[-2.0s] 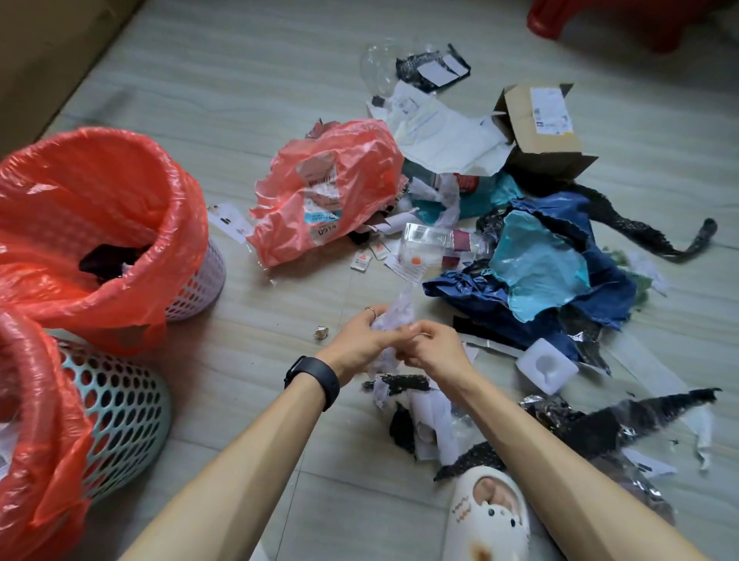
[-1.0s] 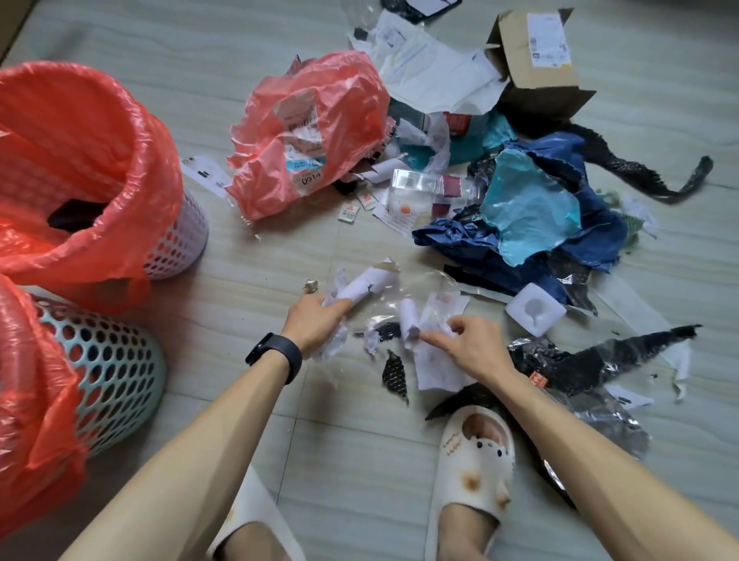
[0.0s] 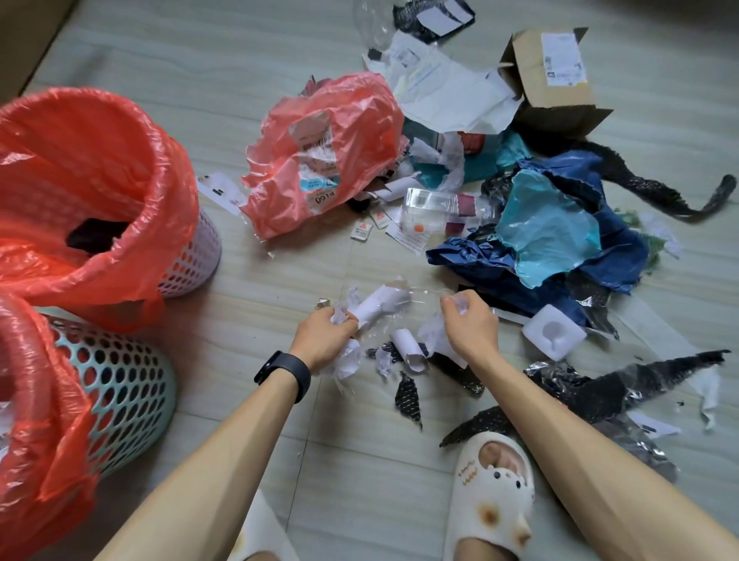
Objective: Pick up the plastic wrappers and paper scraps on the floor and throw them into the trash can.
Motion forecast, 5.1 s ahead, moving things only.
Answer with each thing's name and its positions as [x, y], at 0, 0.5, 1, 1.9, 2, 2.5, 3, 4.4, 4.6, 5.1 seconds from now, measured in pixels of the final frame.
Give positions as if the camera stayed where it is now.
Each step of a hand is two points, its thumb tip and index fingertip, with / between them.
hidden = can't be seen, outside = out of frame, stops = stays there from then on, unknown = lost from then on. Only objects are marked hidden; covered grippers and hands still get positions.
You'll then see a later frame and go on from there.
crumpled white wrapping: [346, 345] [358, 309] [233, 281] outside [15, 147] [136, 237] [142, 242] [103, 233] stops
clear film with white paper: [436, 326] [381, 255] [212, 208] outside outside [118, 208] [128, 222] hidden hidden hidden
short black bubble wrap strip: [450, 368] [450, 368] [450, 368] hidden hidden hidden hidden [427, 359] [429, 360] [368, 368]
white label with orange print: [452, 348] [452, 348] [452, 348] hidden hidden hidden hidden [459, 333] [466, 334] [429, 330]
left hand: [354, 321]/[354, 329] [390, 273]/[374, 252] [248, 232]/[246, 226] outside [8, 142]/[1, 142] [145, 244]/[124, 216] [154, 252]/[155, 241] [364, 368]/[361, 349] [379, 335]/[376, 323] [392, 342]/[390, 341]
right hand: [447, 296]/[448, 307] [388, 270]/[392, 278] [248, 219]/[242, 215] [130, 207]/[146, 185] [121, 213]/[133, 181] [120, 218]/[142, 176] [127, 217]/[141, 178] [447, 347]/[455, 349] [448, 339]/[449, 344] [418, 339]/[413, 337]

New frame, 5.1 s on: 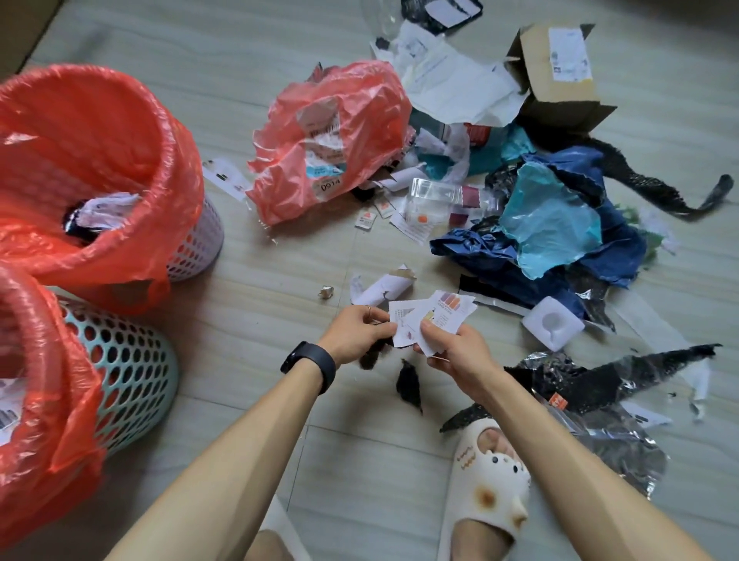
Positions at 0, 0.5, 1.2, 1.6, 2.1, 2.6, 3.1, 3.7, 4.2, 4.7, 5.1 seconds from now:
long rolled white paper: [385, 288] [385, 288] [380, 290] [350, 250] [135, 228] outside outside hidden hidden hidden hidden
short rolled white paper: [403, 327] [403, 327] [396, 309] [386, 283] [258, 243] outside outside hidden hidden hidden hidden
short black bubble wrap strip: [372, 353] [332, 357] [300, 347] [279, 340] [92, 411] outside outside outside [123, 193] stops
white label with orange print: [433, 317] [447, 327] [393, 344] [406, 321] [305, 271] outside outside hidden hidden hidden hidden
left hand: [396, 328]/[394, 327] [341, 293]/[332, 313] [361, 302]/[352, 289] [326, 267]/[312, 263] [35, 309]/[43, 287] outside outside outside [119, 242]/[93, 262] [258, 273]/[264, 252] [361, 364]/[355, 336]
right hand: [422, 325]/[416, 323] [452, 334]/[446, 331] [385, 322]/[403, 305] [378, 283]/[394, 267] [262, 228]/[278, 241] outside outside [140, 243]/[101, 186] [206, 238]/[166, 224] [387, 305]/[397, 270] [402, 405]/[398, 363]

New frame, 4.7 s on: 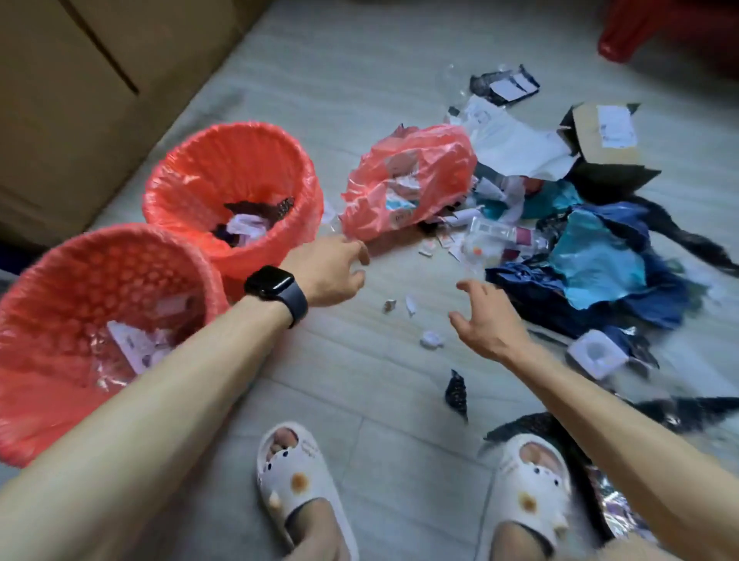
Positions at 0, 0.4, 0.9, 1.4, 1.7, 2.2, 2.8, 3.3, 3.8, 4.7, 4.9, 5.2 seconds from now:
small black bubble wrap scrap: [456, 394] [454, 393] hidden hidden hidden [419, 241] [286, 187] hidden hidden hidden hidden hidden
small crumpled white scrap: [431, 339] [431, 339] [438, 343] hidden hidden hidden [255, 209] hidden hidden hidden hidden hidden
small white paper sliver: [410, 305] [410, 305] [410, 305] [410, 305] [414, 312] [406, 238] hidden hidden hidden hidden hidden hidden
small foil ball: [389, 305] [389, 305] [389, 305] [389, 305] [392, 306] [382, 230] hidden hidden hidden hidden hidden hidden
pink plastic mailer bag: [409, 179] [409, 179] [409, 179] [409, 179] [409, 179] [409, 179] [409, 179] [409, 179] [405, 181] [394, 160] [348, 242] [217, 223]
left hand: [362, 270]/[365, 256] [419, 368]/[414, 345] [438, 342]/[429, 337] [365, 306]/[378, 294] [401, 307]/[389, 301] [375, 219]/[377, 235] [262, 213]/[260, 210] [257, 228]/[262, 219] [320, 159]/[316, 146] [411, 121]/[329, 51] [392, 179]/[345, 73] [160, 224]/[179, 194]
right hand: [452, 313]/[461, 287] [452, 410]/[450, 373] [464, 370]/[459, 367] [408, 311]/[414, 291] [415, 304]/[420, 306] [406, 234]/[412, 238] [277, 184]/[277, 181] [299, 199]/[276, 166] [395, 170]/[424, 139] [467, 140]/[446, 126] [388, 161]/[352, 117] [194, 205]/[246, 88]

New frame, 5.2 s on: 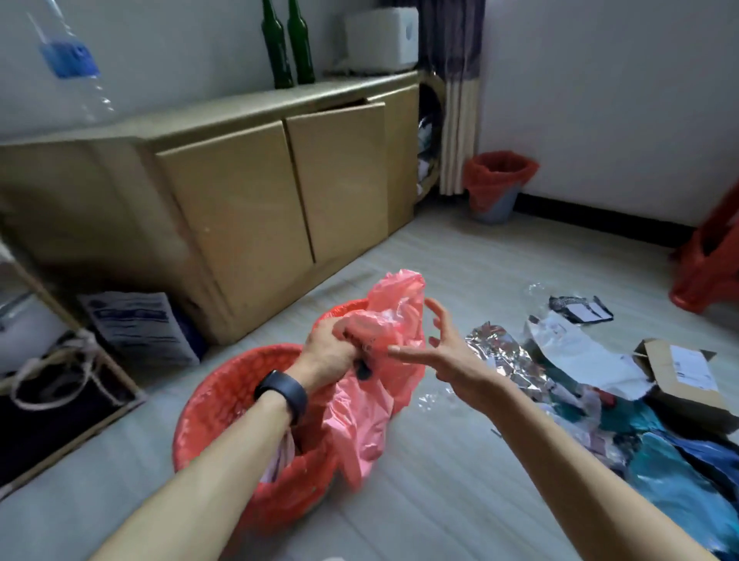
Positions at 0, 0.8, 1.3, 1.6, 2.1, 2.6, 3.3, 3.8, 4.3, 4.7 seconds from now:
pink plastic mailer bag: [375, 364] [284, 400] [289, 373] [304, 369] [255, 381] [285, 423] [295, 446] [266, 438] stops
left hand: [355, 359]/[375, 348] [274, 379]/[273, 329] [277, 374]/[276, 355] [277, 400]/[289, 365] [238, 392]/[254, 363] [269, 429]/[286, 410] [296, 461]/[299, 445] [282, 405]/[295, 393] [469, 413]/[481, 401] [471, 437]/[478, 428]
right hand: [386, 357]/[413, 305] [299, 399]/[284, 377] [302, 384]/[304, 337] [348, 374]/[329, 356] [285, 385]/[268, 374] [302, 433]/[312, 378] [319, 428]/[330, 377] [335, 408]/[339, 369] [534, 454]/[534, 428] [557, 467]/[560, 445]

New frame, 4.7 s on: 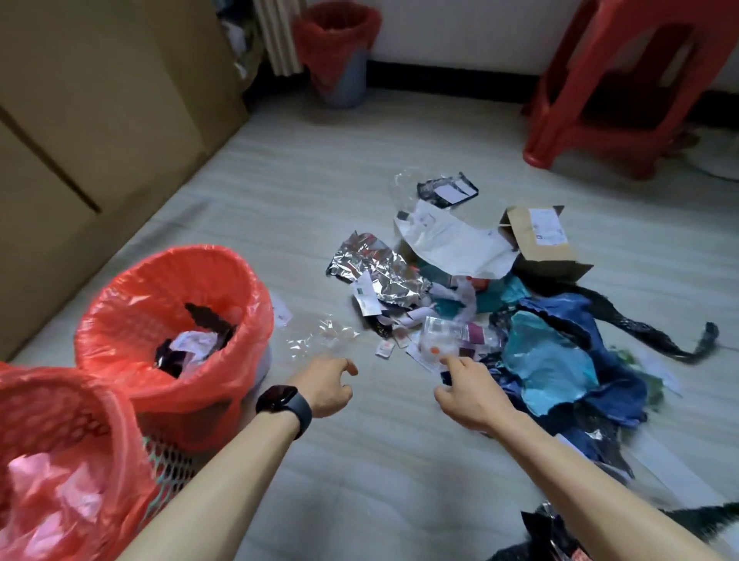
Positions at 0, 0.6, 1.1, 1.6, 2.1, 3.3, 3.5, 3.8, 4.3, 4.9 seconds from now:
curled white paper scrap: [418, 315] [418, 315] [413, 331] [424, 322] [426, 329] [64, 520] [64, 520] [64, 520] hidden hidden
white printed paper label: [366, 294] [366, 294] [366, 294] [365, 292] [370, 308] outside hidden hidden hidden hidden
clear plastic box with maroon label: [460, 338] [464, 332] [460, 359] stops
black and red foil snack wrapper: [554, 536] [554, 536] [554, 536] [554, 536] [554, 536] [554, 536] [554, 536] [554, 536] outside [595, 543]
left hand: [345, 388]/[355, 370] [337, 397]/[342, 379] [338, 368]/[336, 357] [358, 317]/[368, 286] [366, 306]/[366, 310] outside [155, 431]/[156, 383] [458, 415]/[454, 377] [497, 490]/[493, 464] [504, 488]/[480, 470]
right hand: [441, 387]/[443, 357] [406, 334]/[427, 309] [409, 332]/[423, 315] [420, 304]/[438, 328] [423, 303]/[434, 332] [56, 521]/[109, 473] [268, 424]/[287, 403] [576, 453]/[574, 443] outside/[598, 550] [592, 489]/[582, 461]

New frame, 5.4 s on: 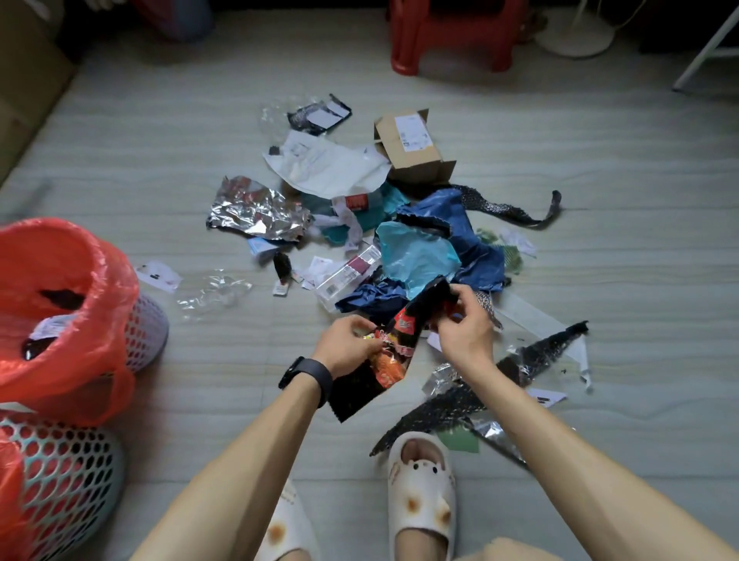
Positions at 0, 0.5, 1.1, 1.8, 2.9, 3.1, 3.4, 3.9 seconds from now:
black and red foil snack wrapper: [390, 347] [391, 362] [232, 258] [59, 318] [68, 336] stops
long black bubble wrap strip: [491, 384] [491, 384] [491, 384] [491, 384] [491, 384] [491, 384] [469, 371] [433, 372]
silver foil wrapper: [494, 430] [494, 430] [494, 430] [494, 430] [494, 430] [494, 430] [494, 430] [474, 405]
left hand: [384, 342]/[375, 332] [401, 343]/[386, 327] [219, 273]/[227, 242] [33, 331]/[60, 286] [335, 372]/[339, 353] [358, 414]/[362, 382] [345, 410]/[352, 384] [412, 361]/[395, 349]
right hand: [437, 307]/[436, 292] [421, 348]/[399, 329] [313, 307]/[317, 293] [87, 304]/[120, 291] [417, 385]/[429, 379] [441, 393]/[481, 370] [434, 395]/[451, 371] [435, 363]/[441, 357]

